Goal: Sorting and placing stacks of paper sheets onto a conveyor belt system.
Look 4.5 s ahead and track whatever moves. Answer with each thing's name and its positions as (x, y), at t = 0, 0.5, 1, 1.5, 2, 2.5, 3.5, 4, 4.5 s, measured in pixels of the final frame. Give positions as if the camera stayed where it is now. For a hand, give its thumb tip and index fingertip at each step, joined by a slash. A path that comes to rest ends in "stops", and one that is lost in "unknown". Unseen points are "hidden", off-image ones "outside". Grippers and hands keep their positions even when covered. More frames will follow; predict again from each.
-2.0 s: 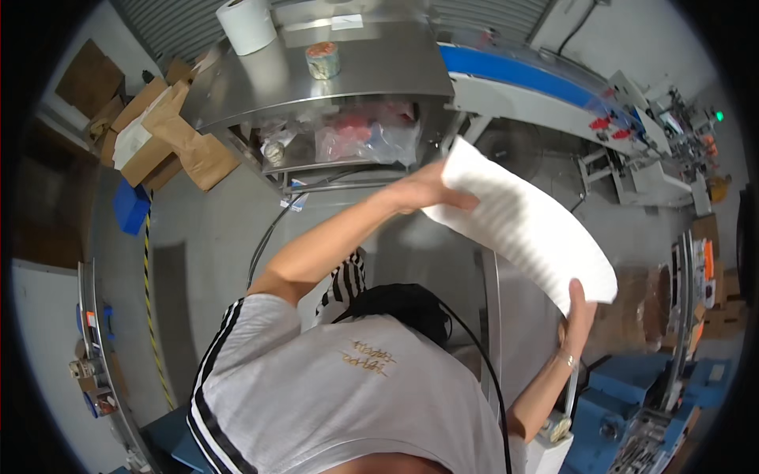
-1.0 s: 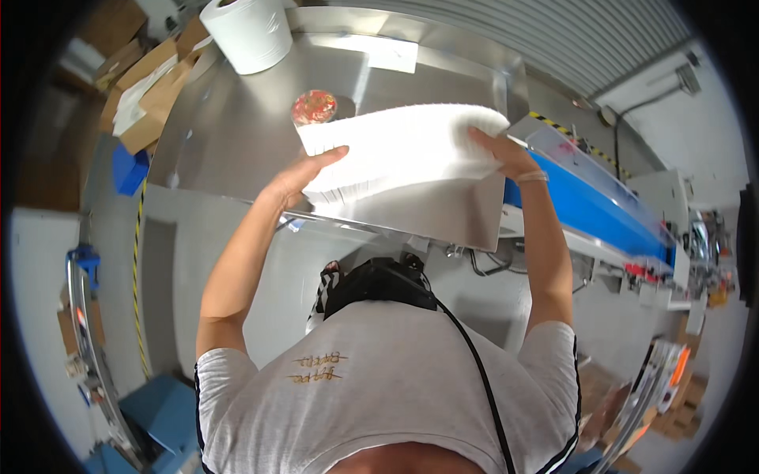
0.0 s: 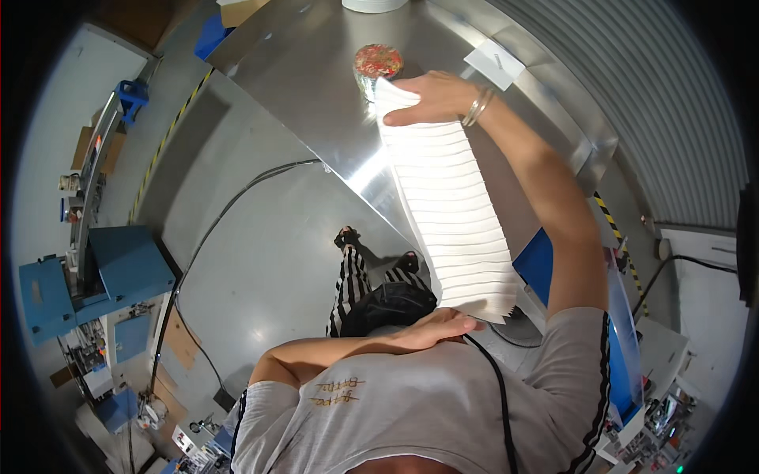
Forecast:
long row of white folded paper sheets: (448, 207) (447, 216) (445, 167) (444, 181) (434, 168) (428, 177) (438, 193) (443, 191) (446, 190)
left hand: (471, 317)/(478, 317) (478, 314)/(491, 315) (486, 272)/(507, 269) (375, 22)/(379, 9) (361, 60)/(364, 52) (359, 166)/(305, 113) (485, 276)/(436, 242) (489, 267)/(510, 248) (480, 269)/(505, 256)
right hand: (390, 121)/(399, 97) (368, 135)/(380, 113) (549, 235)/(566, 199) (495, 272)/(525, 244) (499, 248)/(511, 228) (513, 259)/(532, 217) (505, 259)/(512, 201) (511, 254)/(519, 210) (519, 260)/(529, 232)

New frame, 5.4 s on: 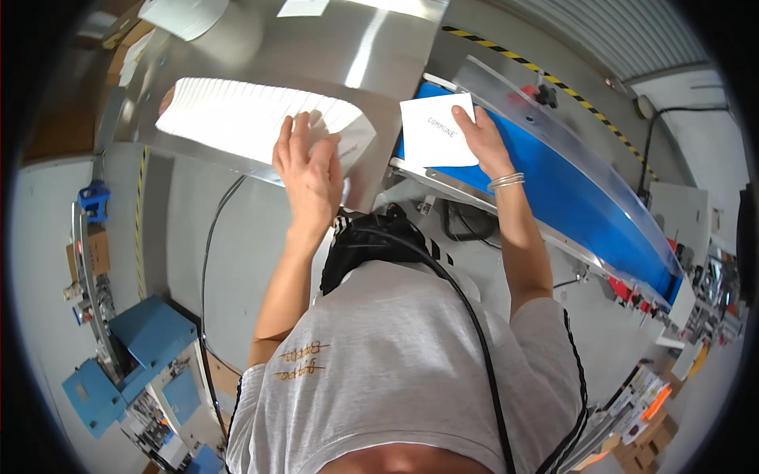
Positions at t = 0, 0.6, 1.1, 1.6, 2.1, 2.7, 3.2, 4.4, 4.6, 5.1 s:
long row of white folded paper sheets: (263, 122) (261, 126) (260, 122) (255, 119) (256, 123) (248, 117) (246, 118) (238, 117) stops
small white paper stack: (436, 130) (541, 170) (604, 215) (604, 215) (604, 215) hidden hidden hidden hidden hidden
small white paper stack: hidden hidden hidden (445, 136) (649, 258) stops
small white paper stack: hidden hidden hidden hidden hidden (496, 146) (571, 192) stops
small white paper stack: hidden hidden hidden hidden hidden hidden (338, 135) (479, 141) (523, 161) (523, 161)
left hand: (331, 150)/(333, 137) (330, 152)/(336, 128) (332, 161)/(346, 138) (332, 149)/(331, 126) (328, 156)/(337, 135) (319, 148)/(322, 126) (324, 152)/(326, 130) (298, 139)/(299, 118) (298, 140)/(303, 122) (287, 137)/(286, 113)
right hand: (452, 111)/(453, 114) (551, 159)/(580, 165) (379, 143)/(380, 108) (484, 129)/(486, 134) (398, 144)/(400, 109) (513, 140)/(539, 135) (373, 142)/(370, 121) (500, 132)/(518, 128) (450, 126)/(468, 101) (406, 117)/(408, 113)

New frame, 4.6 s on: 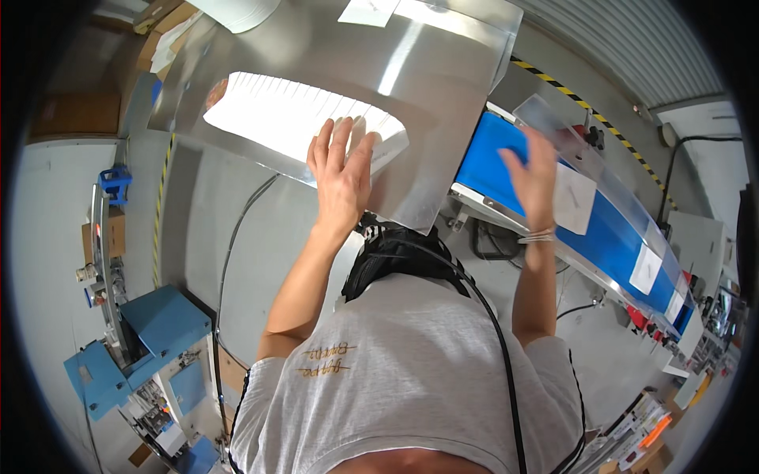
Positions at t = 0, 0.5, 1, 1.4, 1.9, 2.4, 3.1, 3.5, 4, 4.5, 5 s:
long row of white folded paper sheets: (304, 121) (301, 121) (300, 123) (290, 116) (294, 116) (288, 114) (279, 111) (284, 114) (277, 109) (281, 111) (267, 108)
small white paper stack: hidden (461, 163) (674, 298) (674, 298) (674, 298) (674, 298) (674, 298) (674, 298) (674, 298) hidden hidden
small white paper stack: hidden hidden hidden (405, 146) (642, 262) stops
small white paper stack: hidden hidden hidden hidden hidden (486, 148) (644, 264) stops
small white paper stack: hidden hidden hidden hidden hidden hidden (337, 120) (511, 160) (647, 277) stops
small white paper stack: hidden hidden hidden hidden hidden hidden hidden hidden (333, 125) (525, 162) (628, 249)
left hand: (363, 154)/(372, 137) (353, 150)/(356, 125) (353, 154)/(365, 140) (347, 148)/(352, 125) (347, 151)/(358, 136) (333, 141)/(336, 119) (338, 143)/(336, 116) (324, 139)/(333, 120) (330, 138)/(327, 115) (316, 135)/(324, 117) (312, 134)/(311, 109)
right hand: (506, 156)/(526, 134) (468, 142)/(467, 137) (499, 152)/(520, 126) (438, 148)/(438, 136) (439, 145)/(446, 113) (519, 153)/(525, 155) (397, 144)/(396, 130) (532, 158)/(556, 151) (375, 143)/(376, 121) (545, 160)/(568, 159) (388, 135)/(392, 120)

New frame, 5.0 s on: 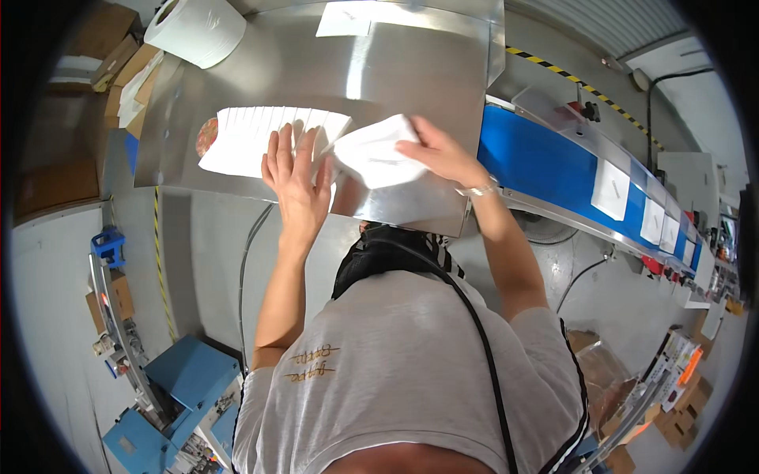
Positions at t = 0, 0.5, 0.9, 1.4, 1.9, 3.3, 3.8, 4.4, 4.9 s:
long row of white folded paper sheets: (273, 142) (280, 140) (268, 142) (276, 142) (263, 142) (274, 140) (262, 139) (265, 138) (253, 138)
small white paper stack: (379, 152) (559, 175) (559, 175) (559, 175) (559, 175) (559, 175) hidden hidden hidden
small white paper stack: hidden hidden (372, 153) (514, 153) (674, 255) (674, 255) (674, 255) hidden hidden
small white paper stack: hidden hidden hidden hidden (321, 168) (661, 274) stops
small white paper stack: hidden hidden hidden hidden hidden hidden (368, 149) (555, 170) (608, 207)
left hand: (327, 161)/(320, 135) (322, 161)/(328, 144) (320, 158)/(311, 129) (312, 159)/(319, 138) (303, 154)/(297, 131) (298, 157)/(306, 139) (285, 150)/(279, 126) (289, 153)/(291, 133) (279, 146)/(269, 122)
right hand: (401, 146)/(399, 130) (486, 138)/(498, 114) (398, 146)/(394, 125) (517, 133)/(539, 120) (397, 136)/(397, 125) (507, 137)/(523, 121) (397, 118)/(399, 116) (518, 129)/(544, 116) (375, 126)/(378, 114)

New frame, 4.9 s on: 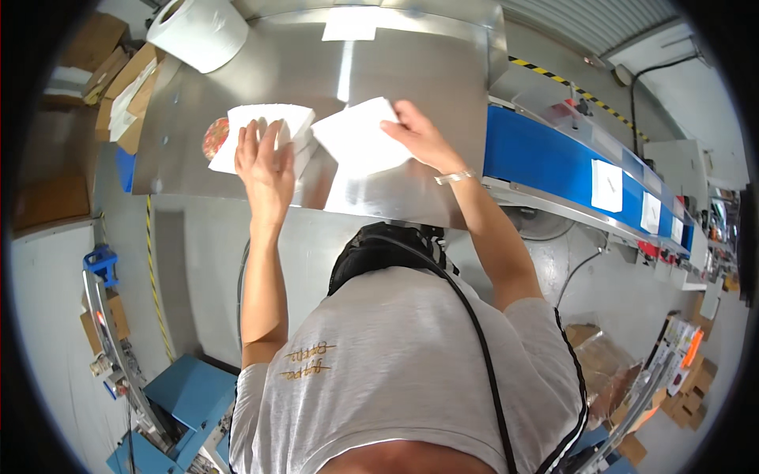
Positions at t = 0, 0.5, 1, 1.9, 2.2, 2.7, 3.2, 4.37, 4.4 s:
long row of white folded paper sheets: (263, 140) (266, 142) (260, 140) (259, 140) (260, 138) (253, 137) (260, 141) (281, 136) (292, 133)
small white paper stack: (362, 139) (643, 205) (643, 205) (643, 205) (643, 205) (643, 205) (643, 205) hidden hidden
small white paper stack: hidden hidden (354, 127) (575, 166) (575, 166) (575, 166) (575, 166) hidden hidden
small white paper stack: hidden hidden hidden hidden hidden (286, 131) (421, 137) (627, 192) (627, 192)
left hand: (290, 148)/(280, 123) (286, 153)/(292, 133) (276, 149)/(268, 125) (279, 152)/(284, 133) (281, 152)/(282, 133) (280, 155)/(286, 138) (262, 147)/(259, 128) (277, 153)/(263, 128) (289, 152)/(275, 127)
right hand: (384, 127)/(385, 116) (484, 122)/(498, 104) (372, 126)/(375, 120) (319, 130)/(311, 105) (318, 138)/(311, 109) (314, 141)/(305, 119) (446, 121)/(447, 126) (450, 116)/(457, 119) (463, 119)/(471, 121)

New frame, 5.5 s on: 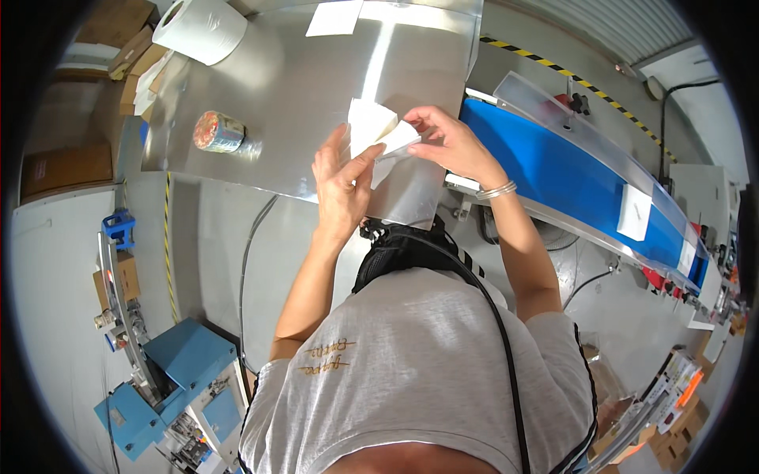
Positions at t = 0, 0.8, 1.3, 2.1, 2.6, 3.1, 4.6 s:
long row of white folded paper sheets: (368, 128) (371, 136) (353, 121) hidden hidden hidden hidden
small white paper stack: (397, 142) (589, 182) (589, 182) (589, 182) (589, 182) hidden hidden
small white paper stack: hidden hidden (408, 141) (628, 206) (628, 206) (628, 206) hidden
small white paper stack: hidden hidden hidden (466, 179) (502, 171) (600, 191) hidden
left hand: (369, 165)/(379, 147) (357, 156)/(363, 138) (359, 146)/(336, 119) (447, 160)/(455, 137) (494, 151)/(496, 134) (490, 163)/(488, 143) (420, 359)/(429, 359)
right hand: (412, 147)/(411, 117) (536, 145)/(557, 128) (421, 138)/(419, 125) (504, 156)/(501, 121) (525, 157)/(515, 148) (619, 195)/(621, 195) (357, 325)/(367, 331)

